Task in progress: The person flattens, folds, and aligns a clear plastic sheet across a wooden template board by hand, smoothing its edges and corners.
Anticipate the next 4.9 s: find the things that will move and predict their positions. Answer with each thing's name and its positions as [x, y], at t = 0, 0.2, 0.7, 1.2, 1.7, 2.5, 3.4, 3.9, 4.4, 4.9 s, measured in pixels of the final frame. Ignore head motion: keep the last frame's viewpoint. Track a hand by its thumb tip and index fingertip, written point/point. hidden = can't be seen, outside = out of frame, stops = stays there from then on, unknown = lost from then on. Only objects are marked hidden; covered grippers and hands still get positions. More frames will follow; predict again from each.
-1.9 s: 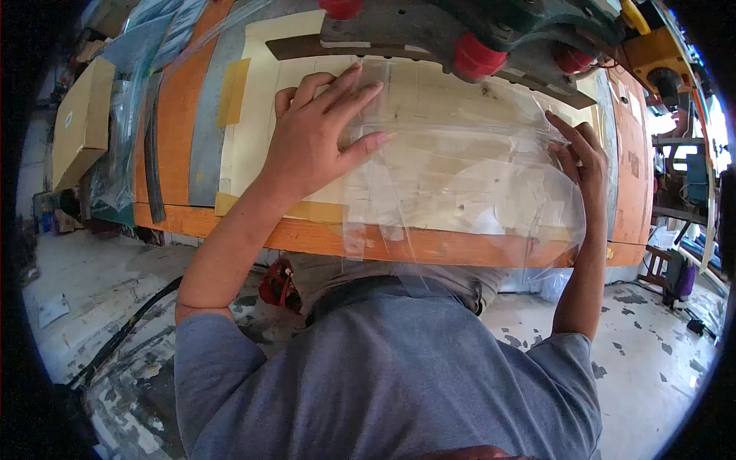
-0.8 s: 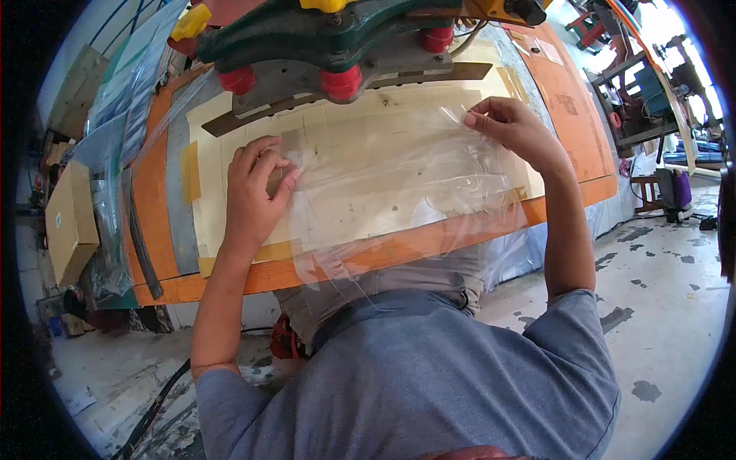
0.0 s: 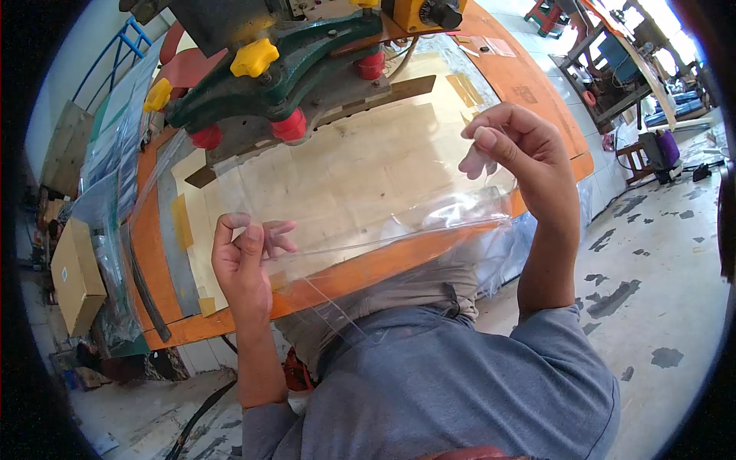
clear plastic sheet: [374, 224] [382, 226] [363, 235] [353, 236] [356, 235] [375, 233] [375, 239] [370, 220] [368, 219] [363, 216]
left hand: [251, 223]/[254, 221] [246, 223]/[250, 215] [236, 224]/[244, 243] [231, 221]/[251, 225] [231, 223]/[251, 236] [230, 219]/[243, 232] [245, 227]/[254, 241] [269, 191]/[255, 204] [271, 190]/[256, 212] [266, 191]/[250, 209]
right hand: [482, 135]/[470, 129] [487, 135]/[482, 133] [493, 124]/[484, 133] [498, 120]/[492, 136] [508, 118]/[494, 132] [498, 128]/[490, 137] [496, 136]/[487, 147] [416, 127]/[431, 130] [422, 129]/[420, 123] [422, 145]/[416, 131]

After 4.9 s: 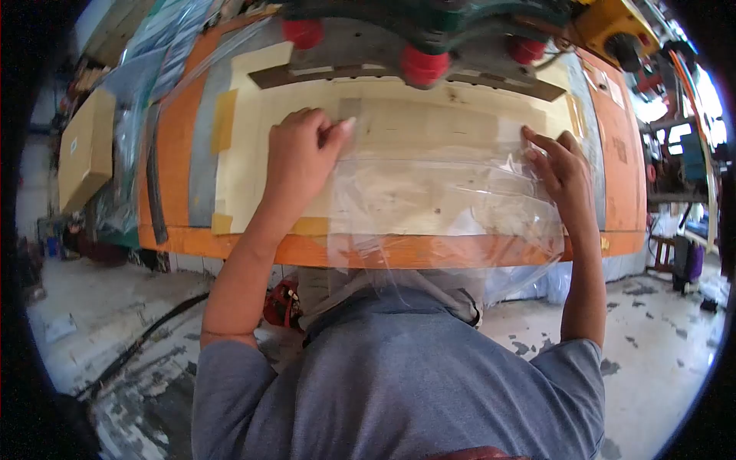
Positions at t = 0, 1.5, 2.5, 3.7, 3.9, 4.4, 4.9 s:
clear plastic sheet: [443, 195] [456, 185] [455, 185] [445, 176] [441, 177] [444, 179] [449, 184]
left hand: [345, 121]/[316, 134] [344, 103]/[320, 122] [344, 102]/[318, 122] [344, 104]/[322, 120] [343, 106]/[322, 120] [341, 105]/[323, 126] [346, 105]/[325, 126]
right hand: [529, 152]/[526, 134] [529, 123]/[525, 106] [530, 124]/[525, 109] [530, 125]/[522, 105] [531, 124]/[522, 104] [535, 123]/[524, 101] [536, 130]/[530, 118]

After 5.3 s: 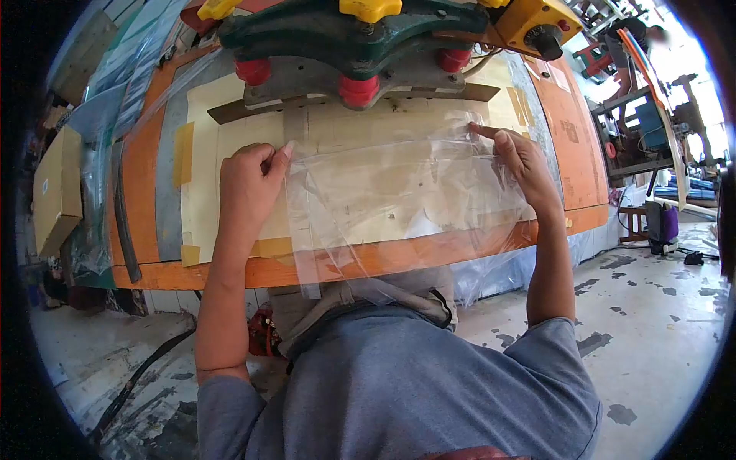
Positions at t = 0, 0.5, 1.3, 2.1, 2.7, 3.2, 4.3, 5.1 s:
left hand: [289, 147]/[272, 171] [287, 149]/[272, 167] [287, 151]/[272, 172] [286, 151]/[273, 170] [290, 147]/[275, 164] [292, 144]/[274, 162] [290, 146]/[288, 121] [302, 158]/[322, 138]
right hand: [496, 131]/[479, 132] [491, 134]/[477, 128] [490, 135]/[476, 131] [489, 134]/[475, 127] [489, 134]/[477, 128] [473, 122]/[468, 112] [478, 121]/[481, 114] [478, 122]/[483, 115]

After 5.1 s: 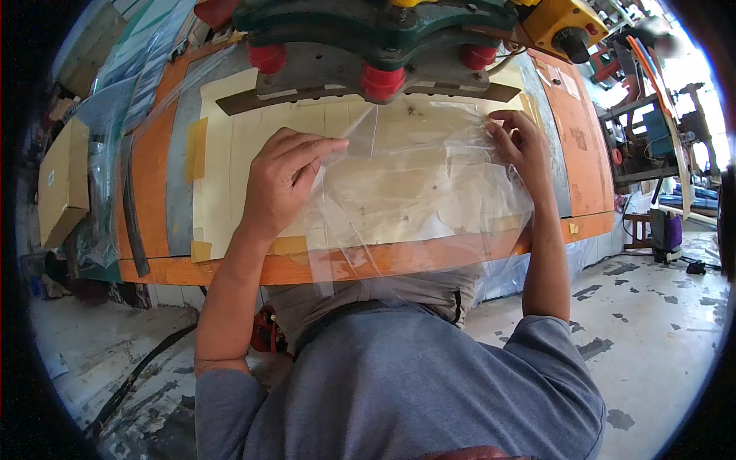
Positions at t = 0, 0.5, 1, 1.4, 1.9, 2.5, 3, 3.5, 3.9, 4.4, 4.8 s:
clear plastic sheet: [420, 201] [425, 205] [422, 208] [416, 219] [411, 218] [400, 212] [401, 211] [406, 213] [411, 228] [368, 372] [316, 422]
left hand: [319, 158]/[340, 139] [344, 196]/[360, 188] [324, 178]/[329, 159] [317, 153]/[321, 161] [291, 143]/[302, 169] [279, 134]/[294, 155] [266, 137]/[284, 151] [266, 137]/[277, 154] [236, 147]/[250, 164] [359, 311]/[384, 301] [384, 328]/[413, 288]
right hand: [491, 128]/[496, 120] [493, 128]/[496, 120] [495, 130]/[497, 129] [510, 142]/[511, 155] [519, 158]/[518, 170] [513, 142]/[512, 159] [513, 146]/[500, 152] [504, 150]/[501, 150] [560, 194]/[551, 191] [475, 388]/[464, 380] outside

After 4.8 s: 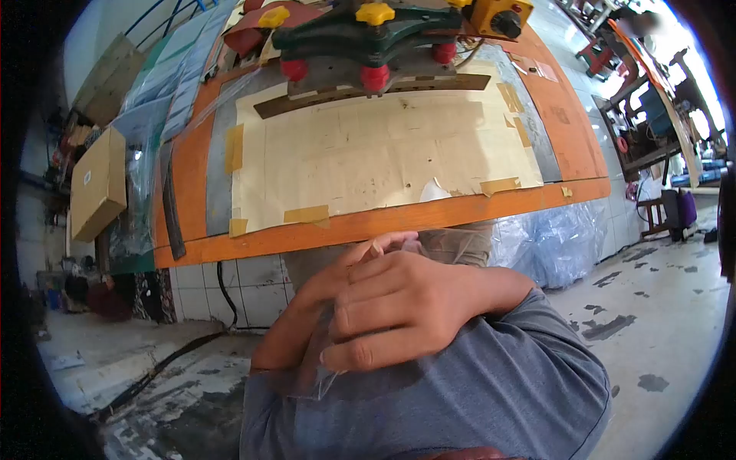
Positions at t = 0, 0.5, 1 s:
clear plastic sheet: [328, 339] [328, 343] [218, 212]
left hand: [391, 257]/[418, 240] [314, 278]/[341, 262] [124, 209]/[126, 205]
right hand: [354, 357]/[337, 352] [375, 384]/[364, 370] [402, 240]/[387, 207]

